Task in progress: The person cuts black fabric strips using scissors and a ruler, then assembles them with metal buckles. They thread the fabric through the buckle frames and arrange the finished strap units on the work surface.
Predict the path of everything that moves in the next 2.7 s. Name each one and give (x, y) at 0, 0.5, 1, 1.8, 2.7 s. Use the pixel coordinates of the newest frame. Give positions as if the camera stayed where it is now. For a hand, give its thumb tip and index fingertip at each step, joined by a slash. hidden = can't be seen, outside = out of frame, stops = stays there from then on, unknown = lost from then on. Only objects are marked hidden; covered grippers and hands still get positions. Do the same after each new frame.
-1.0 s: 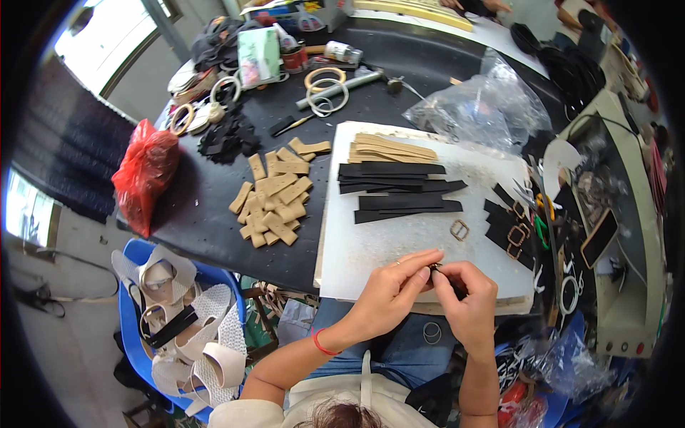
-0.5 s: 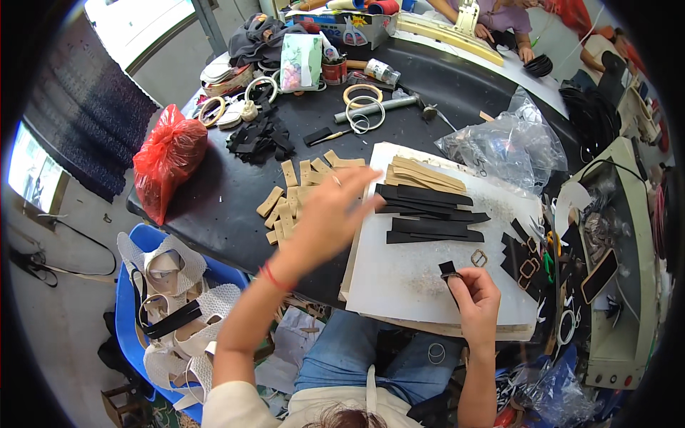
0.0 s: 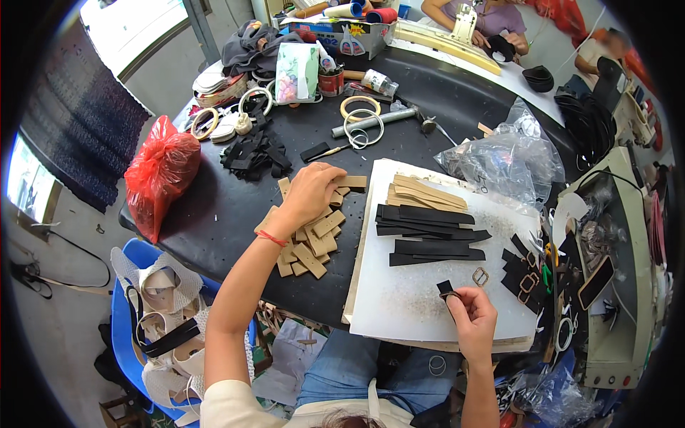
black fabric strip with buckle: (447, 291) (447, 294) (426, 317) (439, 312) (446, 305)
short tan fabric strip: (351, 181) (416, 204) (444, 291) stops
pile of short tan strips: (307, 231) (307, 231) (303, 230) hidden (283, 347)
pile of short black fabric pieces: (255, 153) (255, 153) (255, 153) (255, 153) (263, 205)
left hand: (335, 185)/(341, 174) (392, 211)/(400, 197) (330, 199)/(328, 178) (273, 279)/(266, 261) (279, 204)/(272, 186)
right hand: (450, 298)/(453, 294) (450, 302)/(453, 296) (433, 325)/(435, 315) (442, 318)/(446, 311) (449, 312)/(453, 305)

